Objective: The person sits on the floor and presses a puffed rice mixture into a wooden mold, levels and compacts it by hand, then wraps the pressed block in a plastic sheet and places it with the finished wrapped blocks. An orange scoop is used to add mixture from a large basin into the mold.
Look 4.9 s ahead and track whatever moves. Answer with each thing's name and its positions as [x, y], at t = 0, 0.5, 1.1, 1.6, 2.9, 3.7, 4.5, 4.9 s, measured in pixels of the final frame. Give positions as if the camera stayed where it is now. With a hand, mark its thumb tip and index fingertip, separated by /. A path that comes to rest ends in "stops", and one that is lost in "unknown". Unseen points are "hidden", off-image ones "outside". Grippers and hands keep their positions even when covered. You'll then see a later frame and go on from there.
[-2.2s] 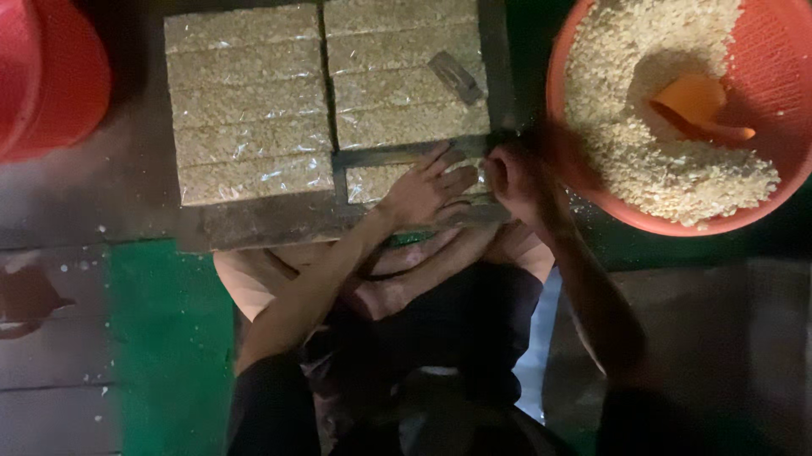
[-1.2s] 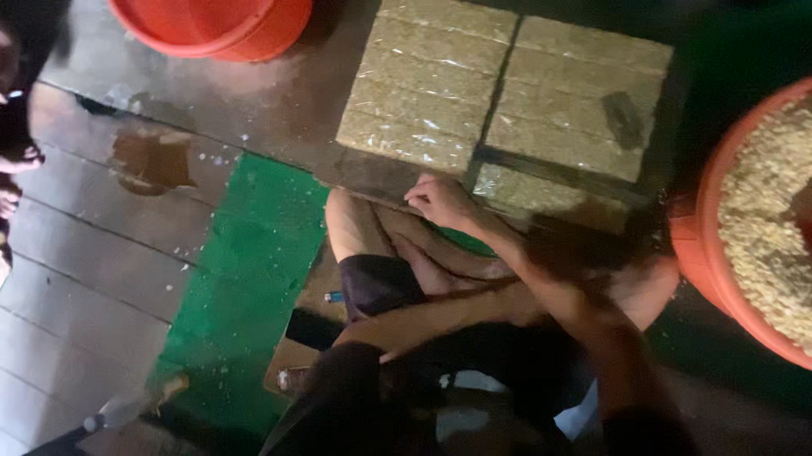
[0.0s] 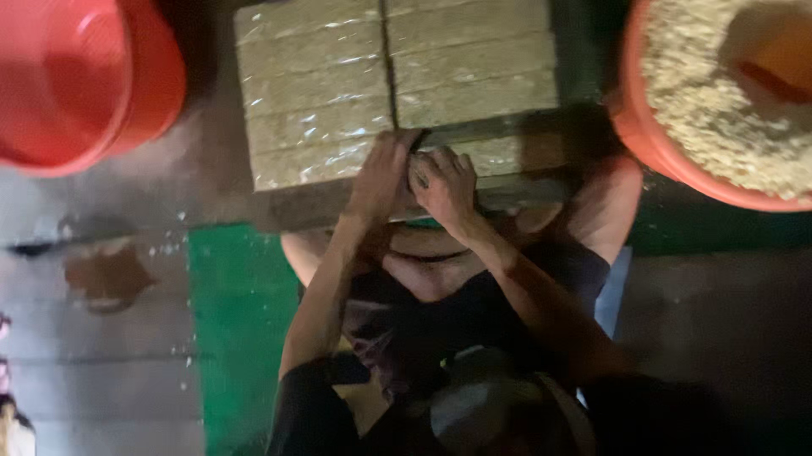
rectangular wooden mold: [488, 156] [496, 157] [500, 189] [503, 199] [498, 177] stops
small dark wooden press block: [420, 171] [562, 132] [544, 103] [528, 75] stops
clear plastic sheet: hidden hidden hidden hidden [396, 273] [467, 223] [477, 225] [478, 215]
left hand: [413, 171]/[418, 128] [439, 174]/[442, 124] [446, 219]/[444, 195] [438, 242]/[432, 201] [385, 248]/[385, 247] [450, 163]/[438, 150] [468, 208]/[452, 169] [473, 193]/[473, 170]
right hand: [419, 171]/[424, 157] [554, 147]/[565, 140] [563, 155]/[573, 148] [633, 188]/[646, 169] [445, 283]/[450, 249] [493, 184]/[490, 167] [511, 204]/[512, 179] [527, 176]/[519, 180]

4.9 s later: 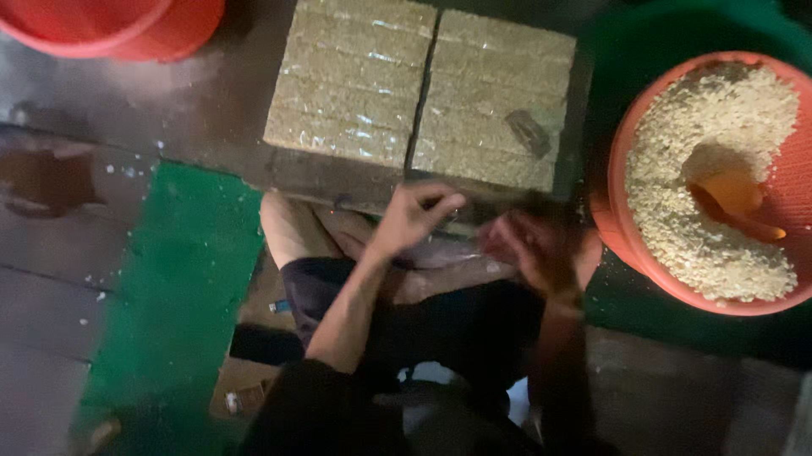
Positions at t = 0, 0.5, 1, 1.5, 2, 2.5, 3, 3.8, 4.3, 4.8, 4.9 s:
clear plastic sheet: [454, 241] [489, 141] [492, 161] [455, 219] [461, 219] [474, 224] [463, 212] stops
left hand: [459, 218]/[465, 199] [460, 199]/[446, 185] [465, 217]/[477, 209] [400, 182]/[396, 176] [461, 237]/[450, 183] [427, 229]/[431, 197] [517, 236]/[521, 221] [402, 188]/[399, 176] [414, 200]/[369, 155] [413, 214]/[374, 163] [423, 203]/[371, 159]
right hand: [503, 223]/[495, 224] [513, 198]/[508, 200] [518, 209]/[524, 189] [534, 250]/[516, 257] [559, 236]/[571, 225] [555, 244]/[566, 219] [562, 250]/[553, 236] [435, 214]/[419, 188] stops

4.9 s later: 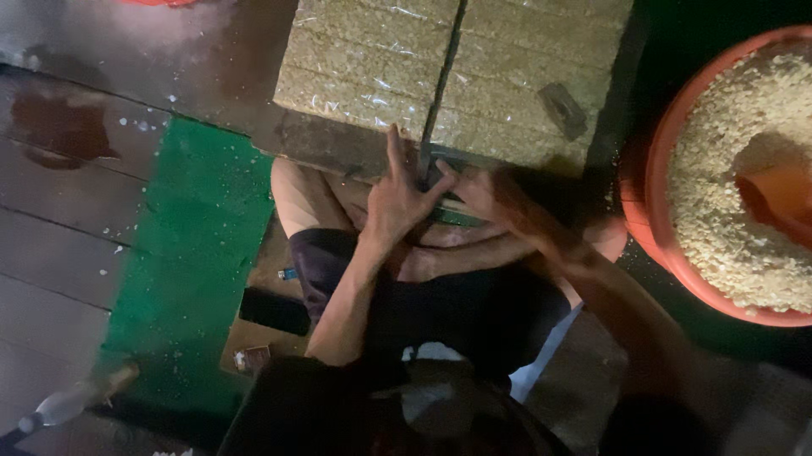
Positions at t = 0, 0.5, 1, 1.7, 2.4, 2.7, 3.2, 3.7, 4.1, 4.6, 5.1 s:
orange plastic scoop: [778, 199] [778, 199] [778, 199] [778, 199] [778, 199] [778, 199] [778, 199] [803, 204] [753, 201] outside hidden
clear plastic sheet: [487, 191] [487, 190] [489, 190] [491, 192] [489, 194] [498, 197] [497, 205] [501, 218] [483, 216] [491, 205] [502, 190]
left hand: [440, 178]/[388, 127] [437, 181]/[387, 124] [386, 181]/[351, 121] [426, 183]/[401, 131] [372, 181]/[357, 135] [450, 167]/[453, 162] [426, 204]/[434, 197] [496, 229]/[513, 222] [494, 235]/[508, 228] [530, 224]/[531, 222] [480, 219]/[494, 198]
right hand: [453, 188]/[440, 159] [454, 193]/[442, 159] [434, 191]/[436, 165] [438, 191]/[433, 167] [422, 190]/[433, 180] [439, 194]/[449, 188] [529, 225]/[539, 222] [720, 218]/[729, 229] [714, 207]/[724, 220] outside unknown

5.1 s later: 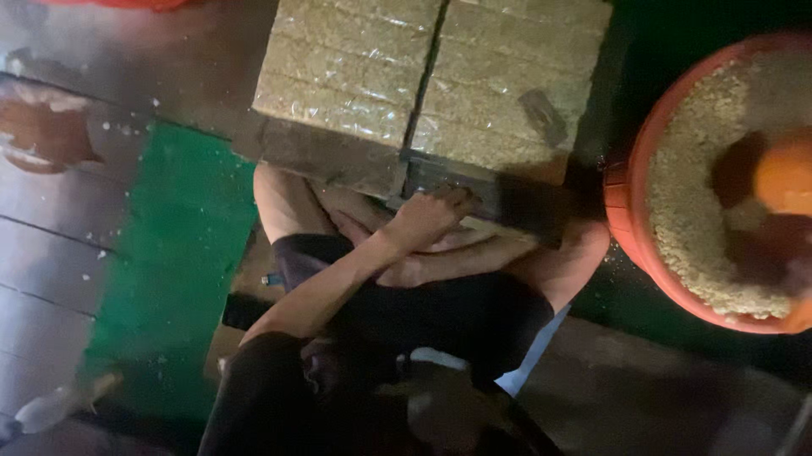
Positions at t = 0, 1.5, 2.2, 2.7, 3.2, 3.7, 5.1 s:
orange plastic scoop: hidden [543, 195] [583, 176] [785, 196] [765, 202] stops
left hand: [459, 225]/[473, 204] [441, 182]/[434, 147] [474, 218]/[488, 188] [452, 208]/[466, 156] [429, 205]/[435, 153] [427, 204]/[434, 194] unknown

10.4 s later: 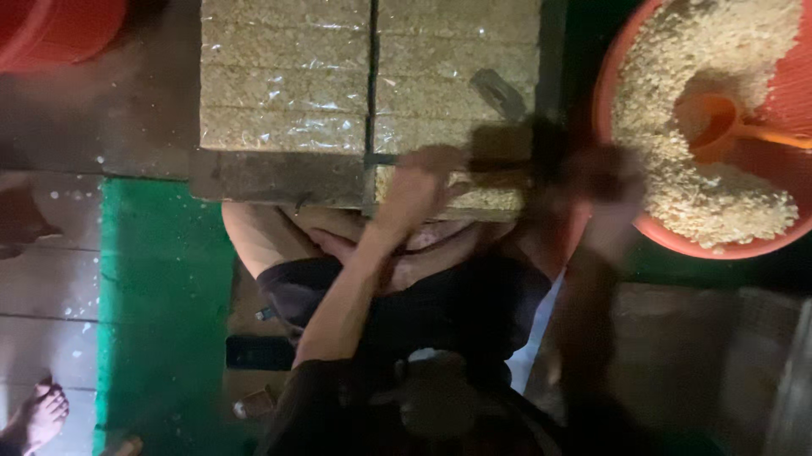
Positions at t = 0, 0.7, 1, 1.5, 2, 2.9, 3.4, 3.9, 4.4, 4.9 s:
clear plastic sheet: hidden hidden [463, 209] [448, 196] [452, 178] [459, 178] [462, 183] [448, 188] stops
thin smoldering stick: hidden hidden hidden hidden hidden hidden [317, 188] [468, 190] [401, 171] [387, 159]
left hand: [453, 183]/[452, 161] [419, 201]/[407, 154] [472, 248]/[481, 222] [397, 226]/[420, 189] [416, 189]/[425, 168] [407, 187]/[404, 154] [402, 209]/[408, 180] [421, 201]/[436, 185] [374, 180]/[345, 155] [411, 204]/[398, 175]
right hand: [614, 136]/[630, 138] [706, 110]/[740, 93] [526, 203]/[532, 157] [475, 222]/[463, 185] [501, 192]/[499, 170] [616, 59]/[631, 28] [340, 194]/[337, 176] [473, 187]/[479, 180] [404, 167]/[412, 159] [400, 152]/[400, 154]

